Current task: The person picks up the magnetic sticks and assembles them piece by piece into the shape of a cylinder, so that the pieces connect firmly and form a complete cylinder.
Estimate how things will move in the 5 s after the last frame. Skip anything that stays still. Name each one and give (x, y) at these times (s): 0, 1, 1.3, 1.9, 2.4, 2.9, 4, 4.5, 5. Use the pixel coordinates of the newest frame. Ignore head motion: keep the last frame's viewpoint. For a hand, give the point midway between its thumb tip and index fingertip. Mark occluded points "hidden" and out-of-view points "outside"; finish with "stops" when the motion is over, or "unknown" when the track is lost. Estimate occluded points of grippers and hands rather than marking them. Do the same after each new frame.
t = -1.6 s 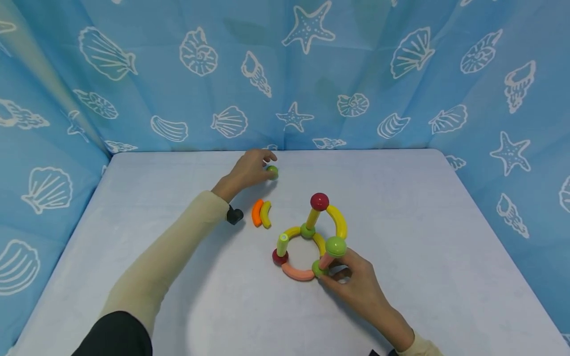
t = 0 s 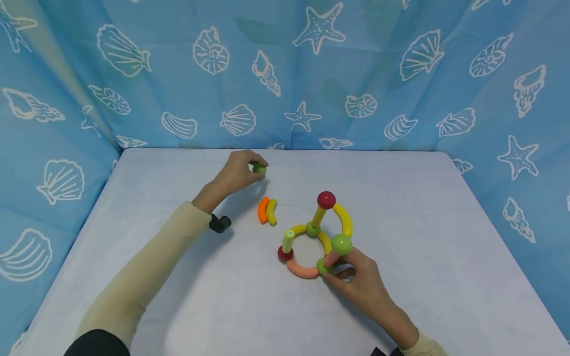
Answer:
green magnetic ball: (259, 169) (248, 190) (245, 197) (243, 207) (250, 218) (267, 224) (289, 229) stops
left hand: (271, 172) (261, 191) (258, 197) (256, 208) (263, 220) (280, 226) (300, 231) (289, 236) (291, 250)

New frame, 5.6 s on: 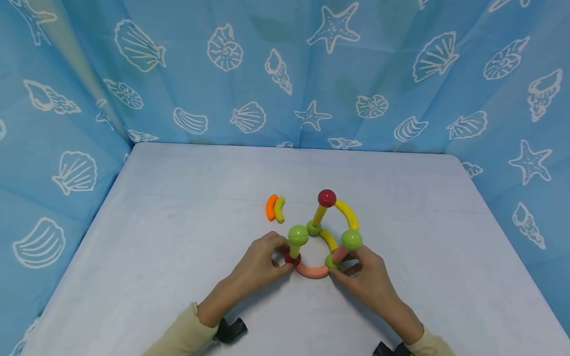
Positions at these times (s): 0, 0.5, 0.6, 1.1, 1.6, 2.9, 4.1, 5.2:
orange curved magnetic stick: (270, 207) (270, 207) (270, 207) (270, 207) (274, 206) (264, 205) (278, 207) (295, 208)
left hand: (298, 256) (284, 238) (279, 227) (272, 200) (278, 201) (273, 200) (284, 201) (302, 202)

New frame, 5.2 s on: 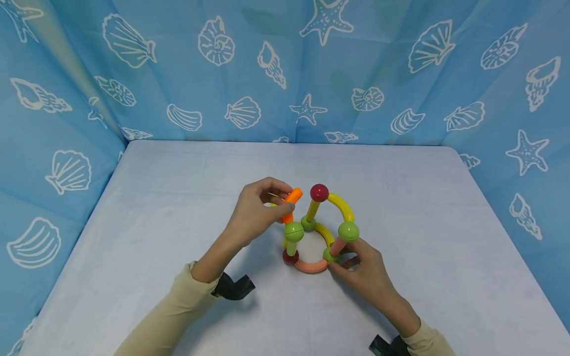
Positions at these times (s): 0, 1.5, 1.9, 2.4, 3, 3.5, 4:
green magnetic ball: (294, 231) (294, 231) (296, 231) (298, 216) (306, 201) (304, 199) (302, 198)
orange curved magnetic stick: (289, 204) (297, 204) (297, 204) (312, 195) (330, 193) stops
left hand: (297, 198) (289, 229) (296, 253) (294, 241) (296, 228) (292, 225) (272, 210)
right hand: (334, 255) (334, 255) (334, 257) (332, 263) (324, 268) (318, 269) (359, 235)

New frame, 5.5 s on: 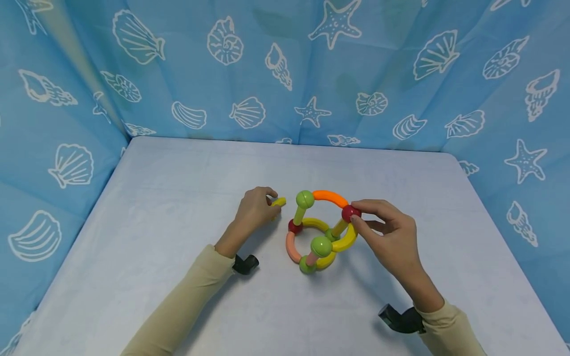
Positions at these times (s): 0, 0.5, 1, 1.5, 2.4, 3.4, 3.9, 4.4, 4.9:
yellow curved magnetic stick: (277, 205) (273, 208) (263, 211) (261, 211) (261, 208) (277, 211) (283, 214) stops
left hand: (283, 201) (282, 204) (272, 206) (270, 205) (270, 201) (286, 204) (290, 208) (294, 211) (295, 209)
right hand: (355, 211) (358, 207) (343, 225) (338, 234) (349, 232) (347, 224) (347, 225) unknown

